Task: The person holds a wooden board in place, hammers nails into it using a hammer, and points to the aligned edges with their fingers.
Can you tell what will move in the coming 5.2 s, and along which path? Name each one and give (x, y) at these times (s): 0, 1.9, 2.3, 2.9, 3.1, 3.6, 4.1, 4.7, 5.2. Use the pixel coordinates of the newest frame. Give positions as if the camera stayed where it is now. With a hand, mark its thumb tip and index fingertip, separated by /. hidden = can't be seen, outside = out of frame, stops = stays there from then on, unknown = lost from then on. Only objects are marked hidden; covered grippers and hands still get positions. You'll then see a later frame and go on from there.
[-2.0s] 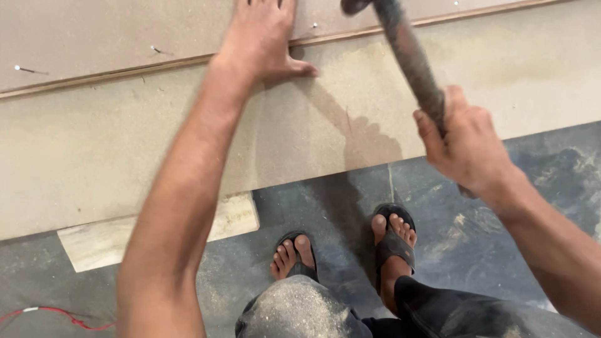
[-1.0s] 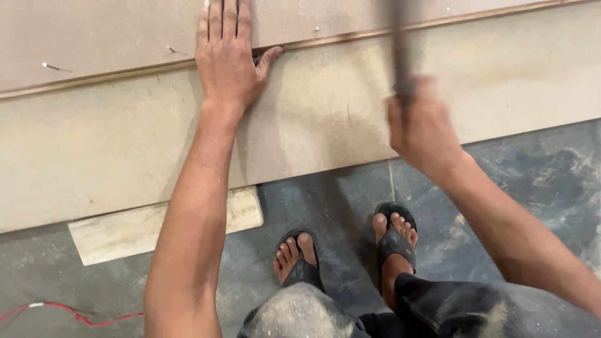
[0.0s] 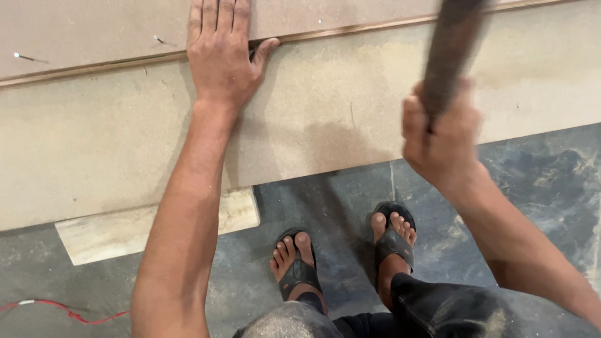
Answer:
ball-peen hammer with wooden handle: (451, 47) outside outside outside outside (469, 27) (484, 41) (378, 112) (357, 104)
left hand: (275, 44)/outside (318, 87)/(320, 51) (317, 93)/(326, 55) (323, 86)/(322, 51) (315, 89)/(312, 53) (360, 68)/outside (286, 58)/outside (174, 50)/(133, 6) (194, 45)/(169, 16)
right hand: (405, 96)/(415, 90) outside outside (431, 23)/outside (432, 27)/outside (474, 52)/(506, 0) (480, 80)/(494, 56) (388, 133)/(401, 132) (367, 127)/(372, 118)

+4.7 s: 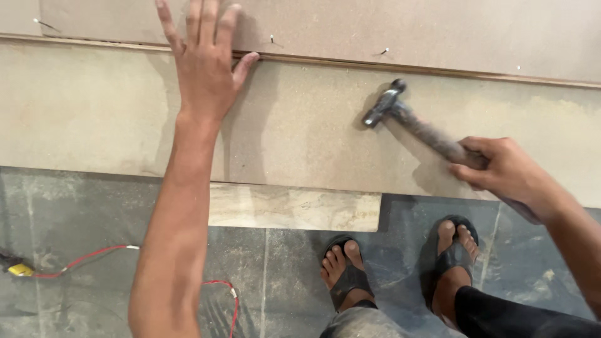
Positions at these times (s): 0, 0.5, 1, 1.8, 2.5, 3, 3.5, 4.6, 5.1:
ball-peen hammer with wooden handle: (439, 143) (419, 132) (416, 130) (444, 129) stops
left hand: (257, 57)/(233, 13) (278, 55)/(265, 27) (276, 47)/(262, 29) (221, 72)/outside (209, 60)/outside (222, 45)/outside (221, 41)/outside (224, 51)/(192, 4) (222, 41)/(194, 0)
right hand: (452, 169)/(467, 170) (432, 160)/(438, 151) (429, 160)/(441, 154) (310, 28)/outside outside outside (414, 74)/(417, 63) unknown

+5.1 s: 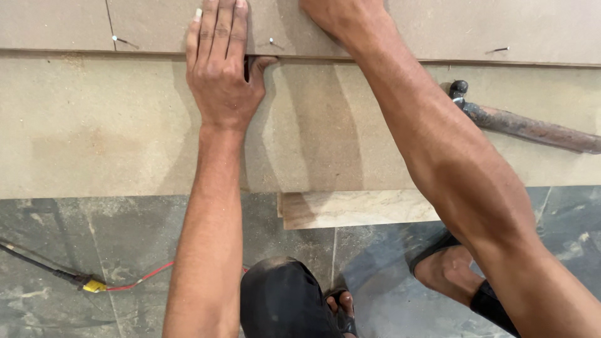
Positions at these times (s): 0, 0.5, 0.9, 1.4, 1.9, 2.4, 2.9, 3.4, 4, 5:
ball-peen hammer with wooden handle: (521, 127) (521, 127) (521, 127) (533, 152) outside (493, 201) (486, 188) (496, 174) (497, 179) (502, 171)
left hand: (276, 49)/(243, 3) (276, 67)/(238, 12) (255, 87)/(242, 33) outside outside outside outside outside outside outside

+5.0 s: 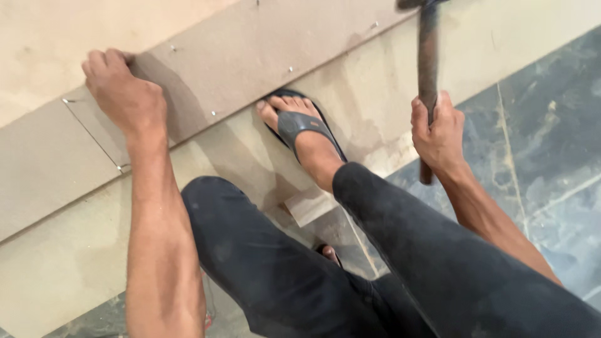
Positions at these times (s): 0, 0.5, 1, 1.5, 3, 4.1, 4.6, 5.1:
ball-peen hammer with wooden handle: (428, 75) (503, 68) (421, 80) (404, 78) (294, 84) (194, 134) (276, 76) (204, 132)
left hand: (119, 81)/(126, 67) (119, 79)/(129, 66) (133, 82)/(132, 59) unknown
right hand: (420, 97)/(422, 96) (441, 95)/(435, 105) (407, 105)/(412, 109) (394, 111)/(397, 120) (309, 129)/(317, 121) (234, 156)/(244, 139) (235, 143)/(239, 126) (234, 142)/(236, 123)

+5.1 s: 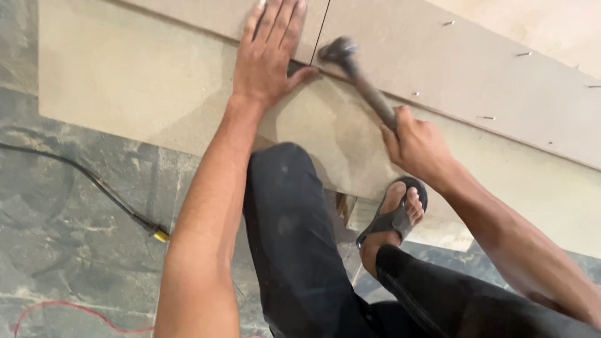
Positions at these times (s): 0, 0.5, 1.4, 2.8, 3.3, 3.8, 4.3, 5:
ball-peen hammer with wooden handle: (374, 99) (429, 73) (369, 97) (452, 32) (409, 36) (500, 84) outside (507, 88)
left hand: (317, 72)/(299, 3) (315, 72)/(299, 1) (320, 76)/outside (306, 65)/(321, 17) (305, 66)/(320, 18) (352, 54)/(366, 18) (377, 39)/(387, 5) (378, 40)/(390, 5)
right hand: (395, 127)/(406, 113) (405, 126)/(412, 114) (376, 128)/(389, 106) (407, 66)/(421, 57) (397, 59)/(419, 47) (479, 115)/(489, 112) (509, 114)/(499, 124) (472, 110)/(483, 108)

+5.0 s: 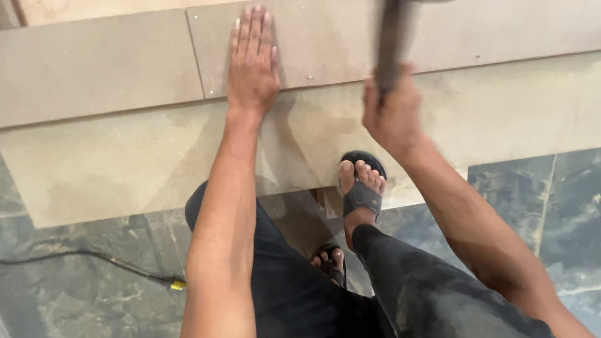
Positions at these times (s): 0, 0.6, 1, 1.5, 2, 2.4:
ball-peen hammer with wooden handle: (391, 47) (365, 43) (416, 96) (348, 113) (418, 101) (381, 116)
left hand: (270, 45)/(264, 10) (270, 37)/(263, 2) (277, 80)/(257, 32) (273, 106)/(262, 59) (272, 100)/(260, 49) (270, 97)/(258, 47)
right hand: (367, 81)/(380, 74) (365, 79)/(379, 73) (385, 131)/(391, 125) (365, 146)/(378, 136) (384, 141)/(392, 138) (369, 144)/(377, 146)

